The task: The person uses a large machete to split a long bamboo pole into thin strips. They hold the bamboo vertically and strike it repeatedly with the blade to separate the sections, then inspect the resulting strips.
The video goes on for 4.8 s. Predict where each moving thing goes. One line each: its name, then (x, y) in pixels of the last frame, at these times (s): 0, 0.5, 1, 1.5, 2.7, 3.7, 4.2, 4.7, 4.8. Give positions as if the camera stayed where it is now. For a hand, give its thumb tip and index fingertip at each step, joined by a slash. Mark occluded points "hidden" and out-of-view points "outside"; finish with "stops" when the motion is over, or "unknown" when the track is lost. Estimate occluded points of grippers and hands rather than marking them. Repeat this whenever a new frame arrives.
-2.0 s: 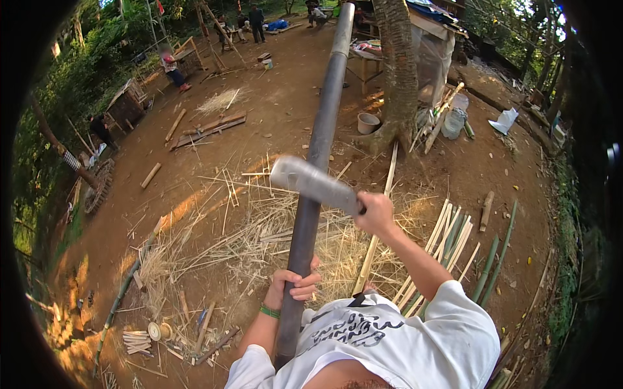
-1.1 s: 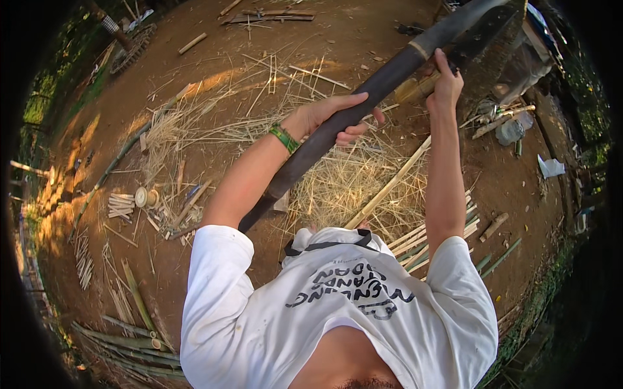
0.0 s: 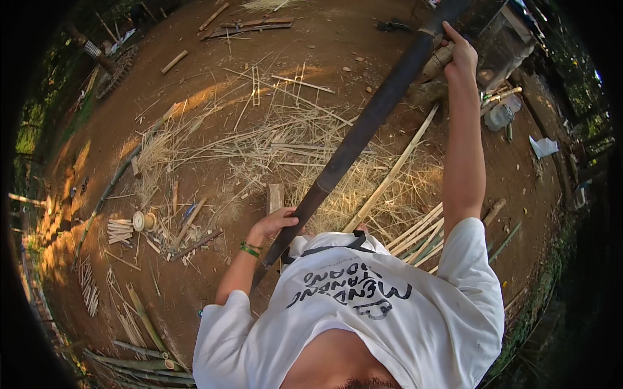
large machete with wooden handle: (467, 31) (363, 136) (346, 163) (389, 118) (392, 123) (357, 158) (368, 150) (409, 116) (430, 107)
long dark split bamboo pole: (356, 139) (354, 143) (359, 131) (365, 127) (377, 124) (370, 129) (373, 134) (375, 131) (380, 127)
left hand: (297, 220)/(307, 216) (328, 205)/(322, 197) (340, 189)/(333, 181) (335, 198)/(328, 192) (345, 193)/(337, 177) (339, 185)/(330, 175) (338, 205)/(339, 188) (322, 224)/(322, 209) (315, 234)/(317, 216)
right hand: (445, 24)/(447, 27) (384, 165)/(391, 165) (380, 171)/(385, 167) (398, 152)/(402, 151) (406, 160)/(409, 158) (389, 171)/(396, 168) (388, 175)/(392, 175) (407, 146)/(411, 147) (415, 131)/(415, 132)

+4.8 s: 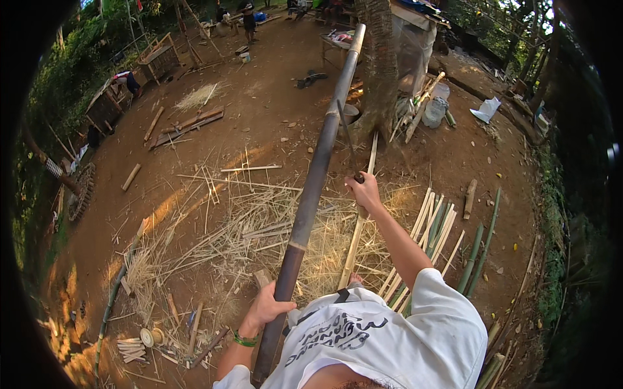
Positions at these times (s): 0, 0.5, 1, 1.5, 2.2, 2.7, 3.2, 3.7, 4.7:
large machete with wooden handle: (350, 151) (375, 105) (369, 132) (330, 163) (319, 167) (281, 223) (333, 126) (316, 167) (357, 90)
long dark split bamboo pole: (311, 193) (320, 167) (337, 152) (313, 160) (284, 176) (284, 185) (311, 172) (308, 194) (319, 175)
left hand: (296, 305)/(292, 290) (280, 324)/(267, 319) (264, 331)/(252, 327) (291, 240)/(278, 217) (287, 243)/(286, 243) (271, 221)/(288, 238) (270, 265)/(284, 284) (277, 280)/(295, 298) (274, 303)/(289, 323)
right hand: (346, 179)/(348, 178) (366, 107)/(355, 110) (356, 135)/(354, 143) (311, 178)/(314, 184) (338, 193)/(347, 187) (317, 218)/(323, 213) (358, 157)/(364, 157) (353, 177)/(359, 172) (375, 125)/(376, 120)

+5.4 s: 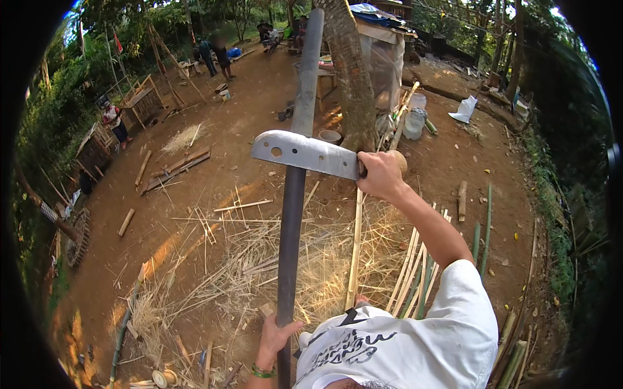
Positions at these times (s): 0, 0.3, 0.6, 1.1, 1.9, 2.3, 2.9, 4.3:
large machete with wooden handle: (323, 158) (341, 127) (319, 218) (335, 163) (331, 201) (334, 189) (334, 189) (349, 151)
long dark split bamboo pole: (292, 209) (303, 217) (300, 204) (301, 226) (294, 243) (294, 245) (291, 244) (282, 249)
left hand: (300, 321)/(292, 323) (302, 325)/(295, 324) (303, 320)/(295, 322) (302, 319)/(294, 318) (297, 319)/(285, 314) (295, 319)/(281, 314) (288, 314)/(272, 314) (273, 313)/(256, 316)
right hand: (358, 178)/(362, 175) (363, 165)/(366, 159) (355, 210)/(352, 204) (365, 183)/(366, 176) (359, 196)/(362, 190) (364, 188)/(366, 184) (366, 192)/(366, 188) (374, 170)/(376, 167)

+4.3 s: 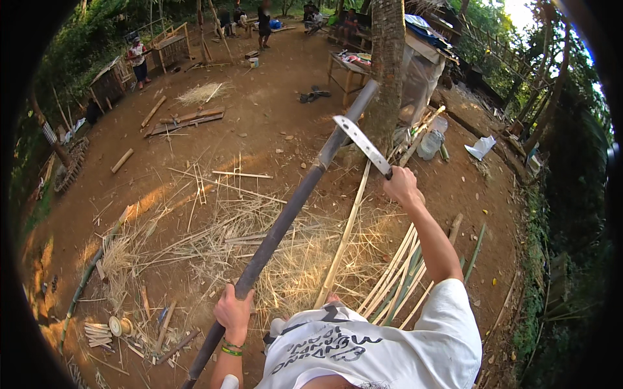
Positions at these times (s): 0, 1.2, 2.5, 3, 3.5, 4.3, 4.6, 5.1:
large machete with wooden handle: (369, 152) (333, 183) (358, 175) (349, 170) (357, 159) (284, 248) (289, 235) (313, 196)
long dark split bamboo pole: (277, 230) (281, 231) (302, 234) (303, 220) (296, 228) (296, 221) (296, 207) (299, 215)
left hand: (252, 293)/(234, 292) (254, 297)/(239, 300) (276, 288)/(261, 289) (278, 282)/(267, 281) (258, 306)/(272, 295) (299, 258)/(293, 249) (297, 255)/(283, 244) (290, 271)/(277, 264)
right hand: (388, 177)/(391, 175) (357, 197)/(361, 191) (338, 186)/(332, 183) (324, 192)/(325, 185) (334, 169)/(334, 169) (317, 256)/(320, 253) (322, 246)/(324, 241) (341, 219)/(343, 216)

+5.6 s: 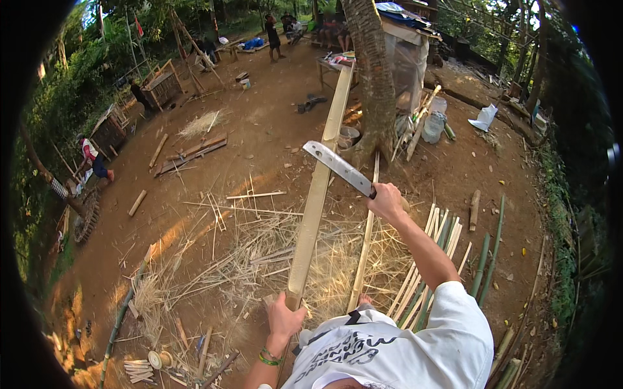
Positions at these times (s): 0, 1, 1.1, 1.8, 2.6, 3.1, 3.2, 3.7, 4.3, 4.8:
large machete with wooden handle: (349, 174) (309, 241) (317, 231) (327, 219) (334, 193) (401, 119) (385, 156) (283, 272) (301, 247) (326, 177)
long dark split bamboo pole: (309, 229) (291, 219) (297, 212) (302, 247) (292, 256) (262, 273) (262, 272) (260, 252) (275, 234) (287, 248)
left hand: (303, 305)/(290, 301) (292, 316)/(280, 310) (291, 324)/(279, 317) (293, 341)/(282, 335) (280, 370)/(273, 361) outside/(268, 384) (275, 381)/(273, 375) (276, 354)/(271, 350) (274, 337)/(261, 337) (278, 352)/(266, 352)
right hand: (365, 204)/(367, 203) (342, 234)/(339, 229) (347, 219)/(345, 214) (360, 225)/(357, 221) (364, 194)/(366, 187) (402, 146)/(404, 147) (382, 165)/(384, 168) (316, 272)/(315, 264) (333, 235)/(331, 229) (347, 190)/(350, 186)

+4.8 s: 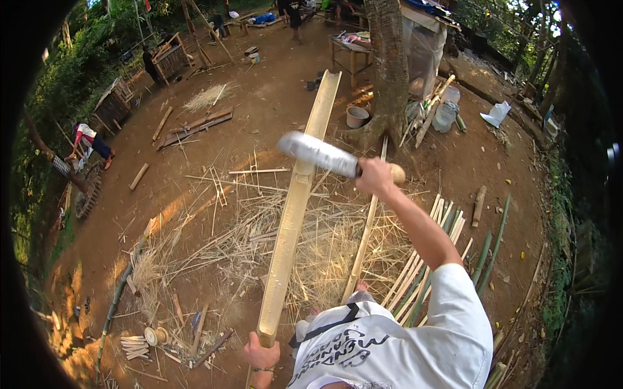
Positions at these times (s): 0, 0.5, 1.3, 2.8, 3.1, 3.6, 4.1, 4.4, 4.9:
large machete with wooden handle: (335, 159) (351, 150) (387, 149) (328, 229) (334, 208) (323, 209) (347, 169) (348, 162) (348, 174)
long dark split bamboo pole: (289, 231) (296, 240) (315, 248) (336, 203) (326, 203) (325, 207) (319, 212) (317, 211) (313, 229)
left hand: (272, 339)/(260, 338) (262, 359)/(248, 353) (278, 344)/(263, 338) (310, 271)/(308, 270) (307, 268)/(303, 269) (312, 271)/(304, 275) (306, 281)/(298, 287) (298, 299)/(291, 301) (291, 302)/(292, 315)
right hand: (356, 176)/(360, 171) (374, 169)/(376, 166) (370, 160)/(365, 168) (347, 241)/(357, 240) (363, 220)/(369, 218) (359, 221)/(362, 217) (377, 190)/(383, 184) (386, 171)/(389, 165) (382, 197)/(384, 191)

